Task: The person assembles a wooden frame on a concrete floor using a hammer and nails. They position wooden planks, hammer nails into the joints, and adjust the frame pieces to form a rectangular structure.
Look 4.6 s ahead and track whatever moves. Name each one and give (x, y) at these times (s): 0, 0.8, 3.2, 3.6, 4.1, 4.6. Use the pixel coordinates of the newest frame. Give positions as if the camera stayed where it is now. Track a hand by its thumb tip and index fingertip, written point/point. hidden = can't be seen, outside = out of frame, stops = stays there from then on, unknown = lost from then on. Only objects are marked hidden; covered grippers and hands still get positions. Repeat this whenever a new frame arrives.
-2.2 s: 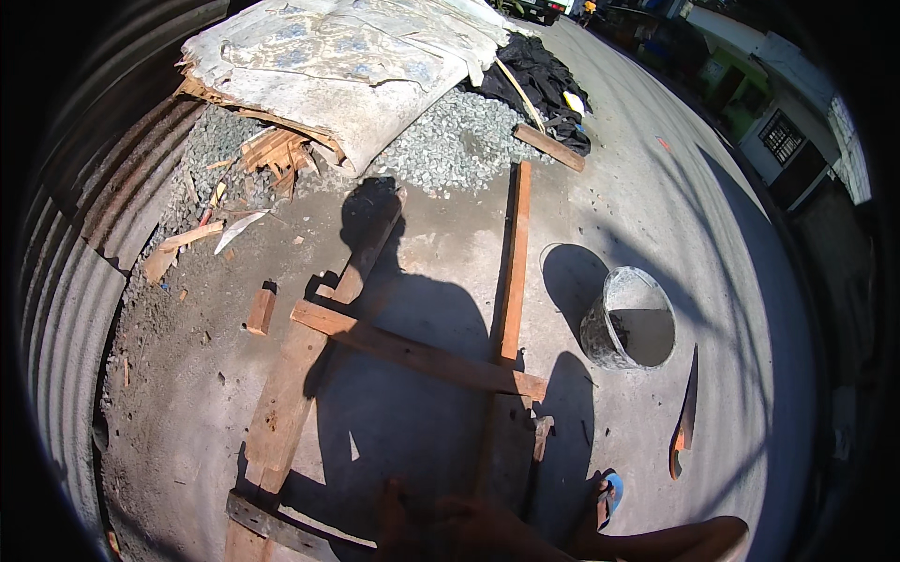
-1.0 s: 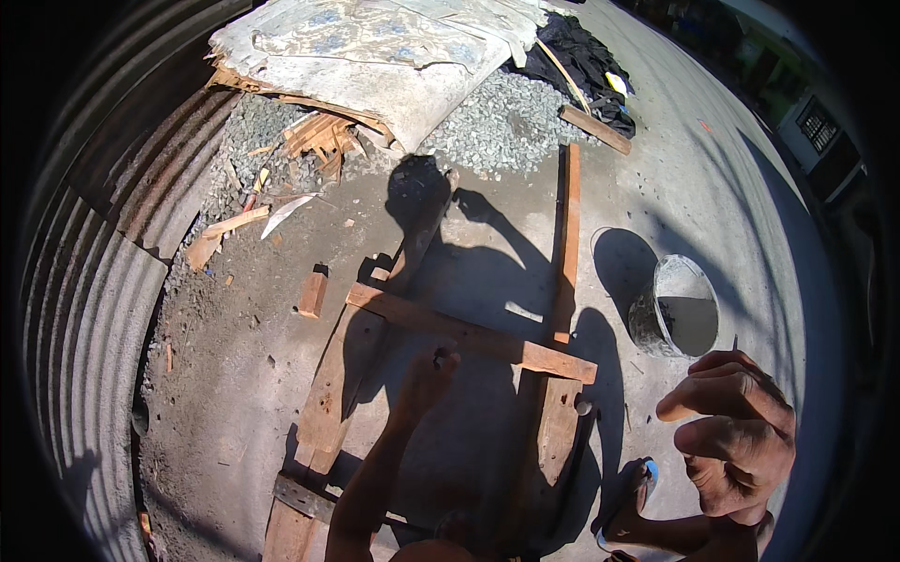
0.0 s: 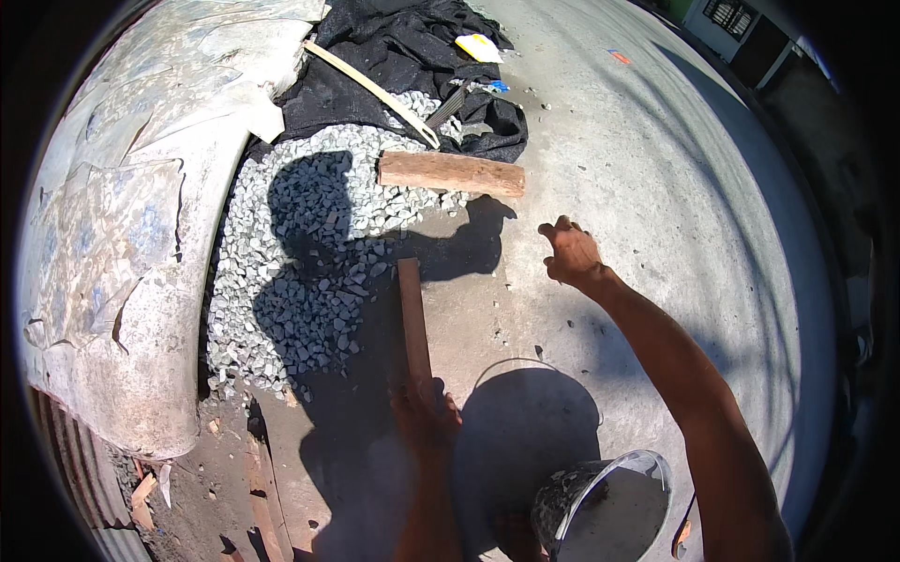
short weathered wooden plank: (451, 173) (521, 230) hidden hidden hidden hidden
right hand: (553, 262)/(544, 232) (621, 267)/(558, 314) unknown

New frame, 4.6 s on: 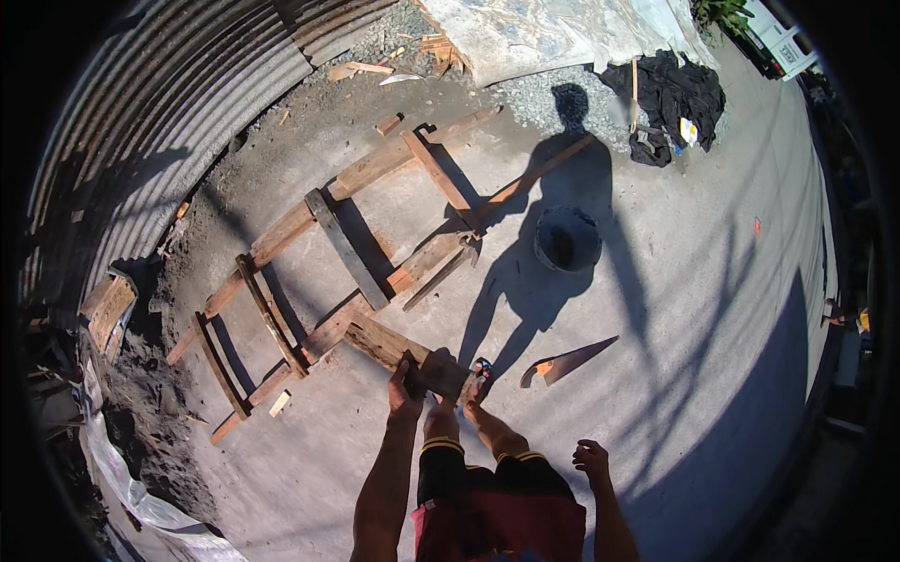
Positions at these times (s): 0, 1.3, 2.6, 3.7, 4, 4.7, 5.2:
short weathered wooden plank: (405, 357) (450, 308) (454, 226) (457, 222) (470, 220) stops
hand saw with orange handle: (568, 361) (568, 361) (488, 195) (526, 193) (511, 194) (483, 204) (482, 215)
left hand: (403, 363)/(408, 354) (451, 325)/(444, 308) (468, 255)/(471, 248) (461, 248)/(447, 224) (464, 240)/(455, 215) (465, 214)/(446, 214) (449, 241)/(441, 230)
right hand: (577, 449)/(578, 444) (530, 376)/(532, 381) (509, 232)/(512, 239) (551, 247)/(554, 234) (533, 241)/(537, 227) (504, 250)/(502, 234) (498, 257)/(500, 242)

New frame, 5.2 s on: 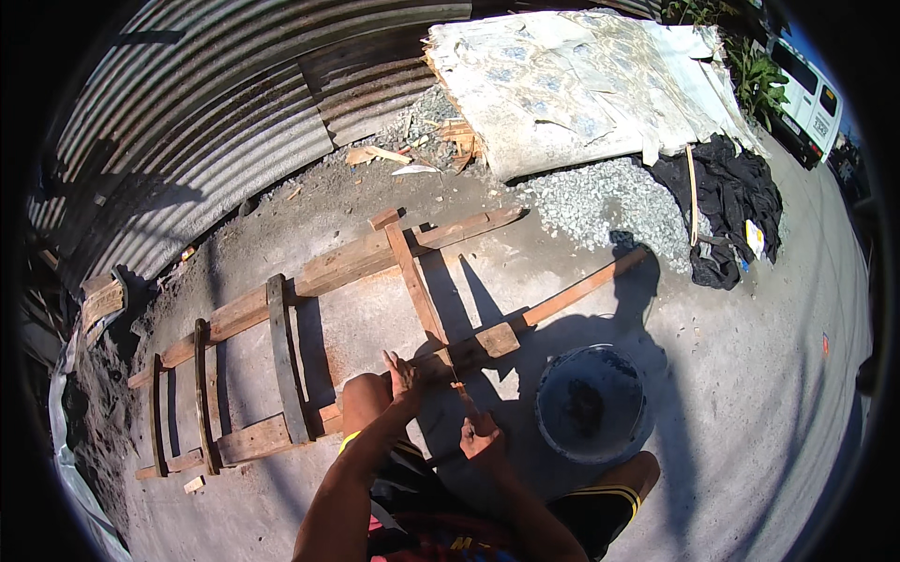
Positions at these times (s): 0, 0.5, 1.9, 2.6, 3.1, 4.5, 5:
short weathered wooden plank: (453, 358) (452, 364) (463, 360) (469, 375) (468, 374) (461, 382) (468, 378)
hand saw with orange handle: (444, 351) (457, 355) (454, 362) (455, 371) (447, 345) stops
left hand: (416, 382)/(409, 365) (457, 432)/(434, 380) (441, 355)/(436, 344) (442, 371)/(442, 360) (445, 372)/(432, 359) (440, 362)/(424, 351) (433, 360)/(427, 358)
right hand: (466, 423)/(471, 400) (482, 423)/(486, 401) (470, 421)/(473, 397) (477, 435)/(474, 401) (456, 423)/(468, 382) (475, 428)/(474, 396) (468, 416)/(468, 381)

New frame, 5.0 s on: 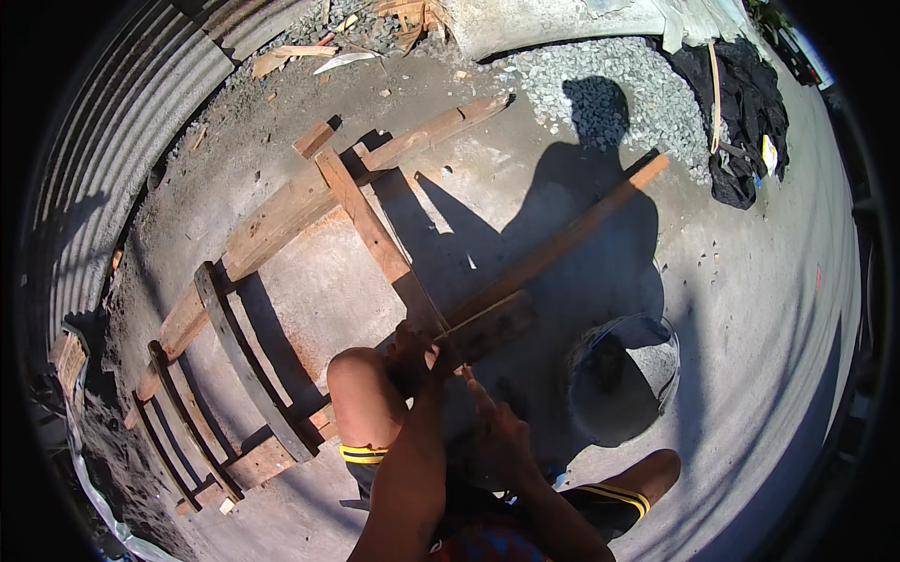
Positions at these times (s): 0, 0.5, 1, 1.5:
hand saw with orange handle: (444, 330) (456, 326) (487, 401) (497, 405)
left hand: (423, 335)/(416, 333) (442, 412)/(433, 410) (448, 363)/(433, 358) (449, 341)/(432, 334)
right hand: (488, 423)/(484, 389) (484, 417)/(490, 390) (510, 508)/(534, 467) (529, 485)/(533, 440)

